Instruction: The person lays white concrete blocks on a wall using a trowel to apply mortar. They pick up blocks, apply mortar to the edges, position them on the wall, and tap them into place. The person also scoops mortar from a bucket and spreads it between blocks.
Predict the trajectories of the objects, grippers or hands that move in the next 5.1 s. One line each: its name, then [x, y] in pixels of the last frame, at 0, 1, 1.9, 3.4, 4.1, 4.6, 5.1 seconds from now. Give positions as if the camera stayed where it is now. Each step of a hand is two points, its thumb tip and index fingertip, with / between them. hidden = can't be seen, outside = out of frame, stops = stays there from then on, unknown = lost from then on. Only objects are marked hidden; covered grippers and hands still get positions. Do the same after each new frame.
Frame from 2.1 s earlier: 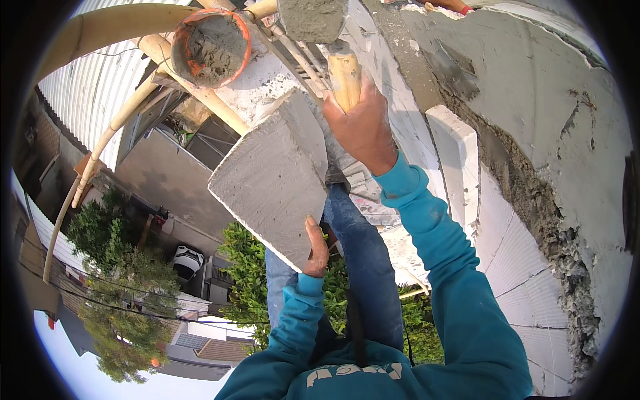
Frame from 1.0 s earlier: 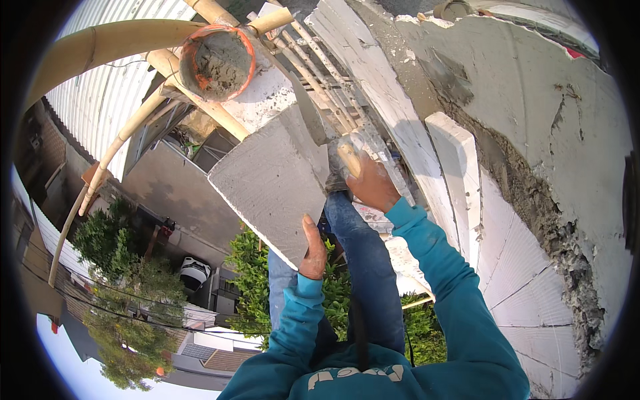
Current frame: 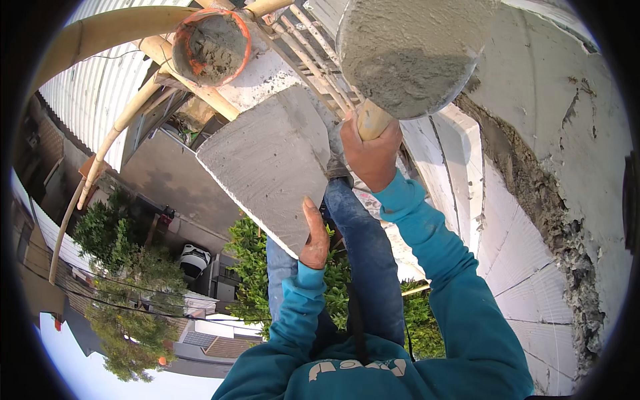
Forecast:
white concrete block: [268, 168] [263, 166] [261, 157] [257, 158] [255, 156] [246, 156] [252, 144]
trowel with wooden handle: [405, 65] [307, 70] [336, 60] [331, 51] [307, 74] [325, 54] [438, 116]
left hand: [313, 208]/[304, 197] [309, 210]/[290, 196] [299, 190]/[283, 181] [297, 196]/[282, 183] [292, 192]/[272, 182] [294, 197]/[273, 186] [279, 175]/[241, 167]
right hand: [343, 135]/[362, 110] [339, 133]/[355, 116] [350, 154]/[368, 129] [342, 133]/[360, 113] [333, 136]/[350, 113] [332, 122]/[349, 104] [352, 172]/[371, 145]

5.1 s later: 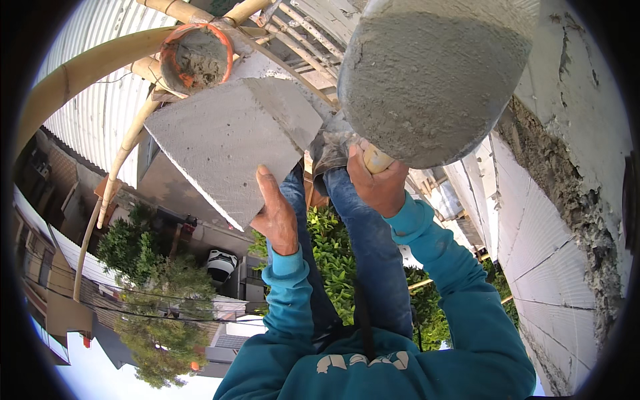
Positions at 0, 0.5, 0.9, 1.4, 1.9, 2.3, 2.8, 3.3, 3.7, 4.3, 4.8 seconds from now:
white concrete block: [236, 146] [227, 140] [231, 139] [232, 141] [232, 140] [230, 140] [232, 140] [228, 132] [227, 122] stops
trowel with wooden handle: [425, 90] [294, 111] [309, 109] [312, 60] [378, 69] [286, 78] [303, 86] [340, 65] [368, 77] [303, 105] [289, 53]
left hand: [264, 172]/[230, 169] [257, 162]/[229, 159] [259, 163]/[232, 158] [259, 165]/[231, 159] [259, 163]/[223, 160] [260, 161]/[225, 159] [258, 165]/[228, 160] [251, 157]/[218, 152] [244, 144]/[210, 138] [241, 143]/[215, 136] [247, 142]/[214, 138]
right hand: [341, 161]/[359, 130] [340, 158]/[348, 130] [340, 157]/[352, 130] [340, 143]/[353, 120] [336, 142]/[348, 121] [328, 138]/[342, 114] [339, 142]/[351, 120] [346, 151]/[366, 123] [344, 155]/[360, 128] [339, 157]/[351, 129] [323, 136]/[339, 110]

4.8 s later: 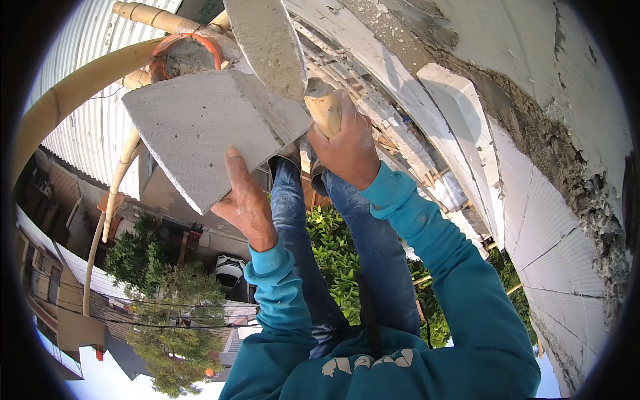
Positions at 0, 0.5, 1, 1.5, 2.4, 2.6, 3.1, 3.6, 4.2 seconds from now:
white concrete block: [214, 132] [217, 132] [226, 132] [224, 133] [211, 144] [215, 138] [222, 133] [228, 134] [219, 125]
trowel with wooden handle: [275, 55] [283, 100] [390, 151] [371, 126] outside [329, 2] [352, 84] [357, 182] [389, 167]
left hand: [236, 150]/[205, 148] [239, 158]/[198, 159] [227, 162]/[187, 170] [217, 197]/[208, 182] [232, 186]/[227, 180] [236, 187]/[226, 181] [225, 191]/[218, 177] [197, 202]/[168, 191] [217, 174]/[190, 164]
right hand: [316, 136]/[330, 109] [318, 138]/[330, 113] [380, 179]/[388, 183] [365, 165]/[375, 161] [280, 47]/[303, 40] [301, 47]/[324, 41] [352, 136]/[366, 125] [353, 182]/[360, 190] [290, 161]/[300, 117]

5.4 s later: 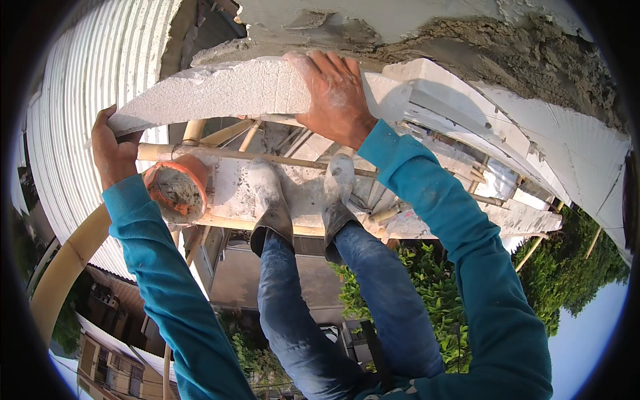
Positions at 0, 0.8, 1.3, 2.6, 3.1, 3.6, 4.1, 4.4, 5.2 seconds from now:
white concrete block: [245, 92] [266, 48] [295, 45] [265, 58] [263, 51] [260, 49] [259, 50] [268, 50] [291, 51]
grey mortar bucket with wire handle: hidden hidden hidden [59, 89] [102, 121] [161, 202] [225, 193] [233, 196] [249, 183]
left hand: [112, 105]/[119, 105] [170, 35]/[176, 41] [257, 47]/[250, 45] [173, 97]/[155, 88] unknown
right hand: [299, 109]/[291, 60] [326, 63]/[319, 22] [323, 69]/[331, 44] [280, 59]/[278, 40] [281, 49]/[277, 35] [280, 48]/[278, 33] [277, 43]/[276, 29] [276, 44]/[275, 30] [272, 53]/[273, 37]

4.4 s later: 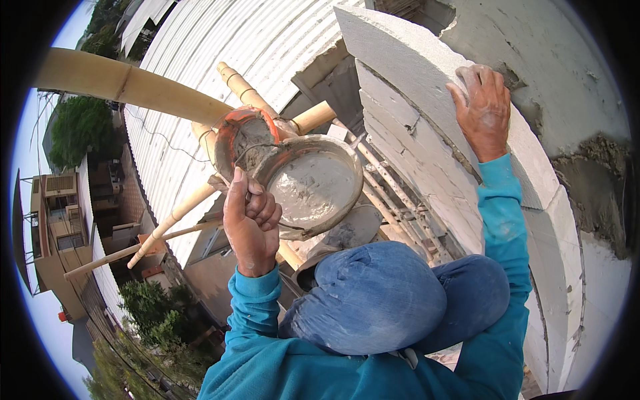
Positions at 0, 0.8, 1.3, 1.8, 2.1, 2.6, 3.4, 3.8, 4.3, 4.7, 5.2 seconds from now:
white concrete block: [445, 85] [464, 103] [476, 118] [467, 114] [459, 108] [475, 119] [449, 94] [447, 92] [454, 93] [443, 88] [454, 90]
grey mortar bucket with wire handle: [308, 187] [284, 193] stops
left hand: [234, 176]/[252, 190] [211, 189]/[192, 181] [402, 29]/[379, 29] [359, 3]/[346, 6] [359, 4]/[339, 10] [362, 6]/[335, 17] [359, 16]/[346, 21] [382, 25]/[356, 40] [456, 54]/[401, 61] [446, 54]/[400, 67] [429, 56]/[389, 66]
right hand: [454, 86]/[463, 71] [447, 91]/[458, 77] [439, 87]/[451, 83] [442, 82]/[455, 82] [476, 133]/[506, 119] [499, 166]/[536, 144] [517, 181]/[547, 154] [522, 182]/[552, 155] [533, 186]/[559, 157] [506, 166]/[532, 144] [492, 137]/[508, 118]

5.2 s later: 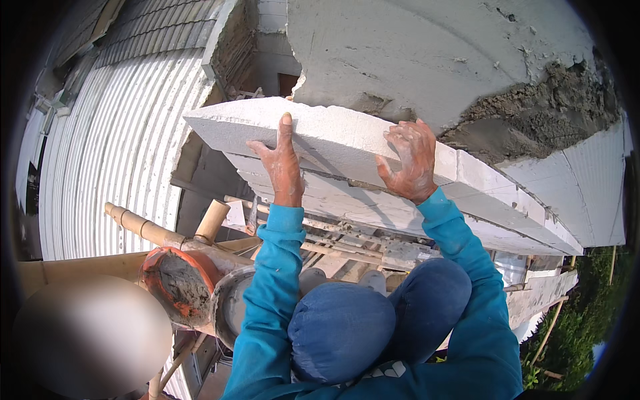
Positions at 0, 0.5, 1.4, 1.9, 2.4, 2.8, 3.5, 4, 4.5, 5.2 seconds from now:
white concrete block: [325, 138] [346, 147] [345, 148] [353, 151] [349, 147] [354, 145] [348, 144] stops
left hand: [289, 120]/[255, 142] [284, 122]/[252, 130] [270, 116]/[251, 114] [300, 124]/[281, 118] [306, 126]/[277, 126] [313, 127]/[277, 131] [300, 129]/[263, 137] [270, 146]/[249, 91] [271, 142]/[280, 95] [261, 139]/[270, 91]
right hand: [378, 158]/[385, 136] [386, 212]/[390, 203] [367, 241]/[363, 237] [387, 225]/[391, 218] [415, 167]/[426, 155] [401, 163]/[417, 137] [390, 168]/[411, 132] [396, 168]/[415, 128] [393, 171]/[414, 130] [369, 161]/[392, 115]

